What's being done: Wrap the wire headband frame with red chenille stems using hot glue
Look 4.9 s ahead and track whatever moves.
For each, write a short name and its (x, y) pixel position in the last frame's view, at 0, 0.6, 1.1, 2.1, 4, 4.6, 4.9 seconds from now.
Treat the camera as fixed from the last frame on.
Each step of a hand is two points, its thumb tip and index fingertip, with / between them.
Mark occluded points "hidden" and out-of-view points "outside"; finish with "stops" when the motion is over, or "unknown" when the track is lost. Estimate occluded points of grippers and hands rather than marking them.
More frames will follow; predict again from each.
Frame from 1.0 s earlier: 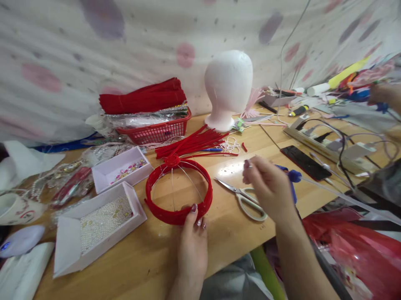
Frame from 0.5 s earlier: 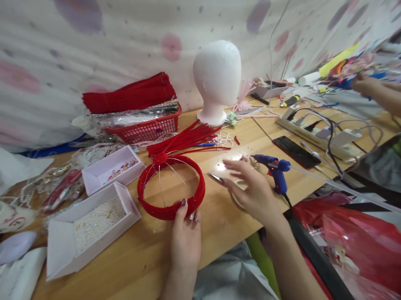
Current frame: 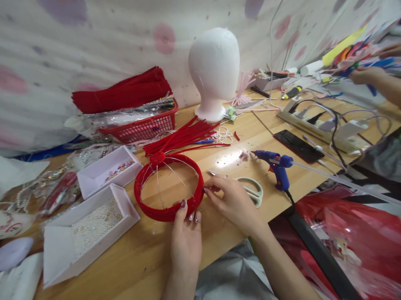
right hand: (208, 190)/(202, 192) (254, 176)/(249, 187) (231, 176)/(234, 155) (223, 151)/(219, 153) unknown

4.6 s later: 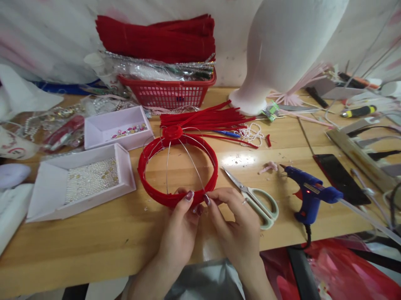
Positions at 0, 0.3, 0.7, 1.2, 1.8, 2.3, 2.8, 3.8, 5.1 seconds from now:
blue hot glue gun: (310, 193) (310, 193) (310, 193) (310, 193) (310, 193) (311, 190) (294, 267) (245, 248) (273, 251)
right hand: (212, 198)/(206, 198) (212, 201)/(206, 200) (212, 205)/(207, 203) (230, 200)/(227, 203) (262, 206)/(266, 215) (291, 194)/(302, 197) (272, 260)/(256, 240) (223, 242)/(233, 246) (246, 241)/(247, 240)

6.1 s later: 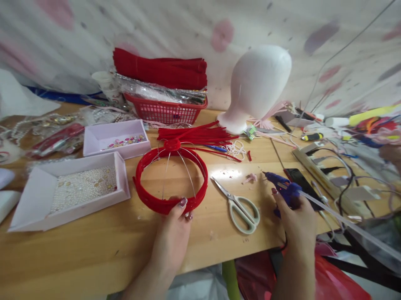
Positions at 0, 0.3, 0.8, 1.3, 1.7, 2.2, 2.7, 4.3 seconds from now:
red chenille-wrapped wire headband frame: (172, 178) (171, 179) (172, 178) (172, 180) (173, 181) (175, 179) (177, 180) (179, 181)
left hand: (184, 200)/(177, 201) (183, 202)/(176, 201) (184, 199)/(179, 202) (186, 199)/(184, 196) (185, 201)/(185, 198) (188, 201)/(185, 198) (189, 201)/(186, 199) (192, 203)/(187, 205)
right hand: (273, 189)/(278, 191) (275, 200)/(297, 199) (275, 211)/(301, 225) (209, 206)/(201, 183) (208, 205)/(207, 181) (216, 202)/(216, 190) (230, 209)/(223, 193) (213, 209)/(208, 188)

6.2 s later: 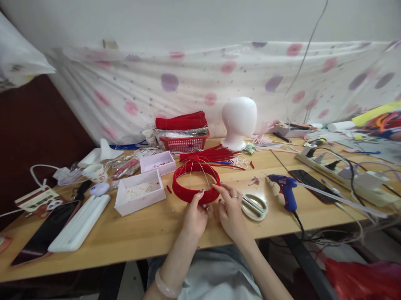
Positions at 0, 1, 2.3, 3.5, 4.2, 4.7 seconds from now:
red chenille-wrapped wire headband frame: (196, 181) (199, 184) (202, 187) (202, 191) stops
right hand: (224, 205)/(212, 187) (219, 206)/(213, 193) (218, 210)/(214, 192) (218, 213)/(217, 194) (217, 212)/(228, 191) (218, 214)/(227, 192)

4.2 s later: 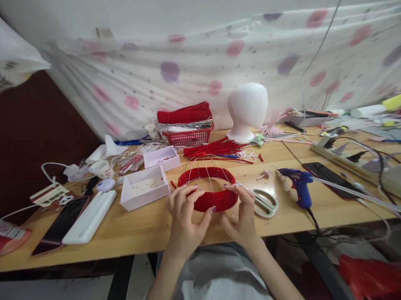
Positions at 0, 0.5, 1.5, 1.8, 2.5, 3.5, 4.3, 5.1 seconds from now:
left hand: (206, 204)/(204, 193) (204, 206)/(201, 195) (207, 203)/(211, 204) (185, 209)/(191, 213) (215, 203)/(215, 208) (142, 178)/(134, 176) (151, 173)/(143, 162) (149, 176)/(149, 171)
right hand: (223, 208)/(234, 187) (224, 210)/(233, 188) (215, 207)/(230, 187) (214, 207)/(230, 183) (215, 206)/(227, 184) (217, 204)/(216, 188) (226, 201)/(220, 185) (226, 202)/(219, 185)

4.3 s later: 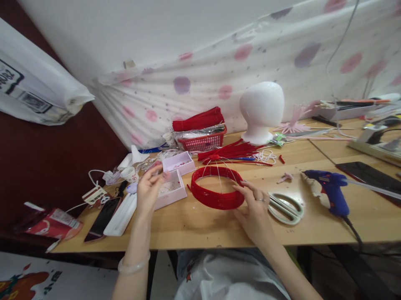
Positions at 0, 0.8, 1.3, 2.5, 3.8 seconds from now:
red chenille-wrapped wire headband frame: (217, 186) (217, 186) (217, 188) (210, 194) (212, 195)
left hand: (168, 177)/(161, 167) (166, 179)/(167, 175) (233, 221)/(228, 216) (219, 218)/(220, 210) (207, 202)/(206, 194)
right hand: (241, 205)/(234, 188) (241, 206)/(233, 188) (239, 207)/(230, 193) (223, 212)/(224, 212) (225, 207)/(221, 208)

